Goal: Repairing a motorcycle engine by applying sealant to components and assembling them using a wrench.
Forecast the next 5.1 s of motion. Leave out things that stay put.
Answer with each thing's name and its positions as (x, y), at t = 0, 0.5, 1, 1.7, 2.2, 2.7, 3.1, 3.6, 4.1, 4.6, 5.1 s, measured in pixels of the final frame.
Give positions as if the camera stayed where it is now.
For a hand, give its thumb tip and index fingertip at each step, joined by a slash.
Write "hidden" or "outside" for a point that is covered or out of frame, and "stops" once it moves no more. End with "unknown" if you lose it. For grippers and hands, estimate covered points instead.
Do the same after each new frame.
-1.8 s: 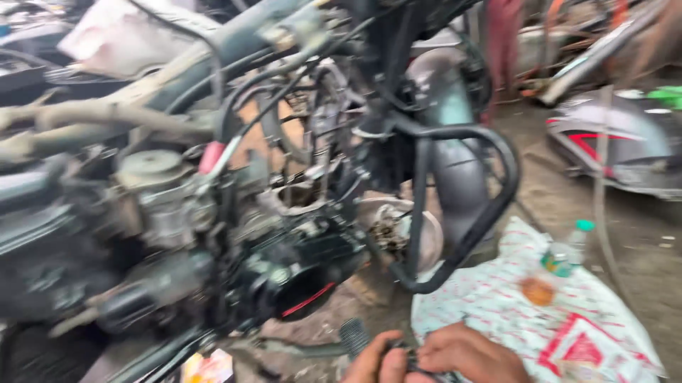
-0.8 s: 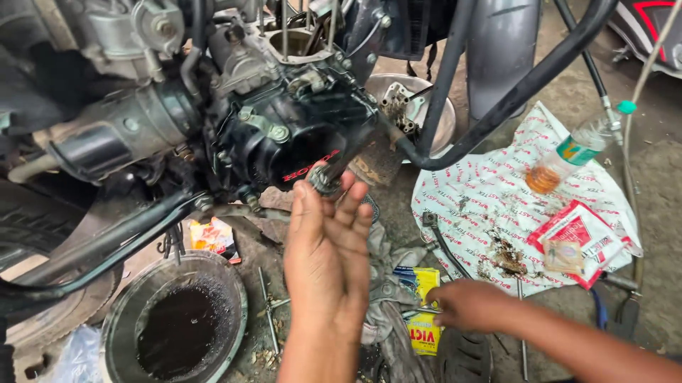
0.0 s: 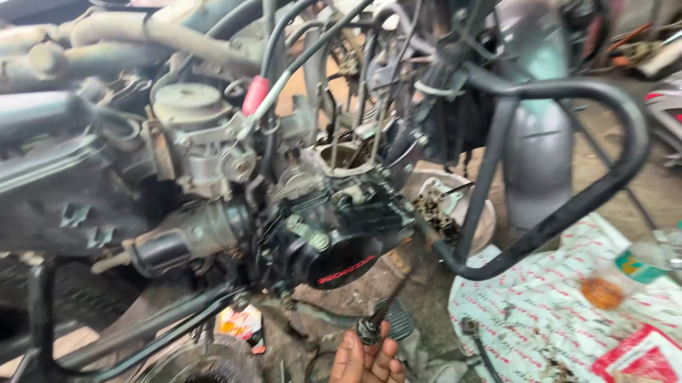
black oil dipstick: (382, 311) (386, 284) (451, 280) (442, 285) (435, 289) (426, 292) (424, 301) (418, 299) (421, 290) (426, 304) (422, 305)
flat steel wrench: hidden hidden (591, 340) (490, 305) (467, 313) (461, 309) (459, 296) (446, 294) (446, 294) (457, 289) (447, 297)
left hand: (349, 338)/(364, 324) (348, 321)/(362, 312) (403, 314)/(401, 290) (424, 321)/(435, 320) (379, 319)/(407, 326) (378, 317)/(400, 328) (380, 314)/(405, 330) (387, 311)/(405, 331) (391, 309)/(409, 326) (395, 304)/(413, 326) (395, 308)/(414, 329)

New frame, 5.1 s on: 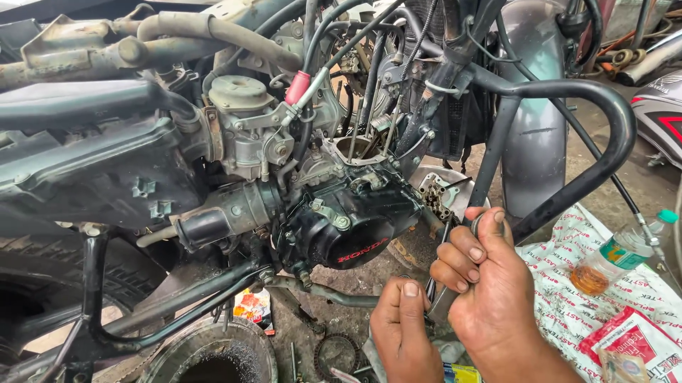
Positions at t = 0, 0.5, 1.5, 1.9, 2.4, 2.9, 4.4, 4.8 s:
black oil dipstick: (433, 282) (442, 283) (438, 291) (447, 289) (447, 291) (420, 275) (432, 282) (443, 277)
flat steel wrench: (458, 272) (475, 268) (460, 273) (477, 268) (485, 270) (505, 258) (519, 264) (500, 277)
left hand: (408, 286)/(426, 305) (410, 283)/(430, 301) (415, 285)/(428, 309) (421, 285)/(433, 310) (412, 282)/(432, 304) (407, 274)/(414, 259) (418, 272)/(420, 260) (431, 278)/(427, 260)
right hand: (503, 212)/(475, 217) (527, 204)/(496, 207) (487, 207)/(466, 214) (517, 199)/(491, 204) (527, 199)/(498, 203) (598, 206)/(530, 214) (612, 213)/(537, 241) (606, 226)/(527, 240)

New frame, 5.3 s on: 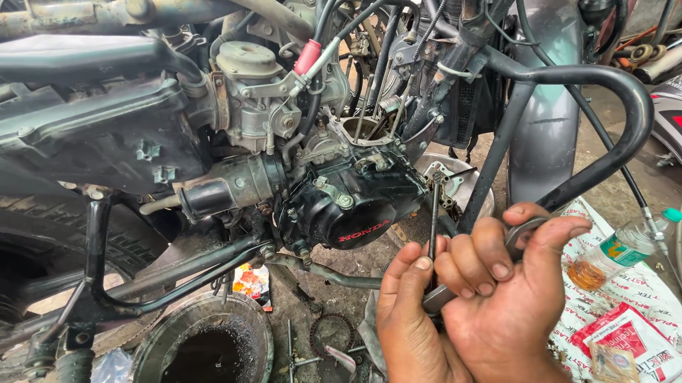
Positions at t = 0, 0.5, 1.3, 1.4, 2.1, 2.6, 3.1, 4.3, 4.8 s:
black oil dipstick: (433, 245) (445, 263) (451, 271) (453, 268) (448, 282) (454, 277) (443, 275) (436, 281) (431, 280)
flat steel wrench: (485, 264) (515, 260) (535, 257) (552, 257) (526, 286) (560, 268) (540, 277) (609, 304) (499, 287)
left hand: (419, 262)/(418, 249) (437, 262)/(457, 245) (440, 262)/(456, 255) (450, 264)/(462, 257) (448, 269)/(453, 261) (462, 269)/(464, 254) (454, 269)/(453, 257) (439, 260)/(441, 257) (405, 250)/(413, 250)
right hand: (584, 224)/(511, 220) (643, 216)/(557, 215) (643, 216)/(577, 218) (662, 205)/(598, 226) (633, 233)/(560, 267) (677, 215)/(612, 234) (658, 226)/(577, 256) outside/(670, 297) (457, 321)/(462, 267)

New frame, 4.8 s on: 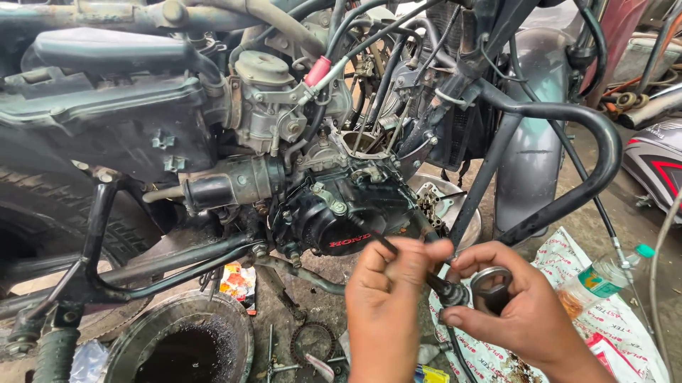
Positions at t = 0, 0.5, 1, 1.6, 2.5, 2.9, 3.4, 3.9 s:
black oil dipstick: (429, 278) (437, 308) (431, 316) (447, 307) (448, 310) (448, 309) (446, 311) (443, 327)
flat steel wrench: (492, 289) (554, 298) (507, 307) (528, 286) (543, 295) (526, 301) (541, 297) (538, 300)
left hand: (409, 246)/(416, 247) (386, 244)/(419, 276) (371, 252)/(407, 278) (415, 256)/(426, 248) (431, 259)/(432, 242) (425, 259)/(428, 240) (429, 260)/(430, 254) (411, 249)/(435, 240)
right hand: (450, 319)/(458, 269) (663, 243)/(584, 272) (590, 250)/(528, 280) (601, 230)/(552, 259) (633, 246)/(571, 276) (609, 248)/(552, 274) (626, 246)/(566, 270) (621, 248)/(563, 272)

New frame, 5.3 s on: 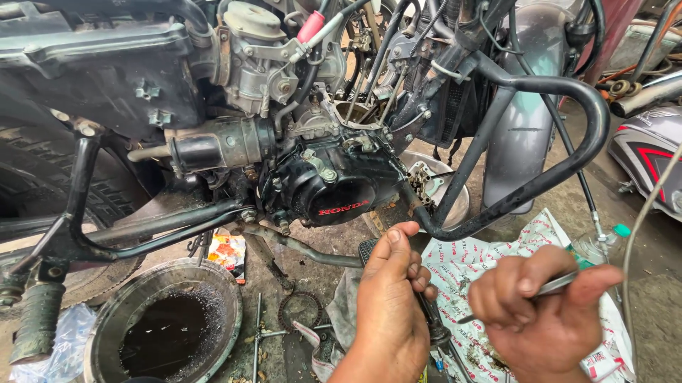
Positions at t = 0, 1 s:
flat steel wrench: (522, 298) (498, 311)
right hand: (615, 272)/(531, 292) (554, 300)/(480, 325)

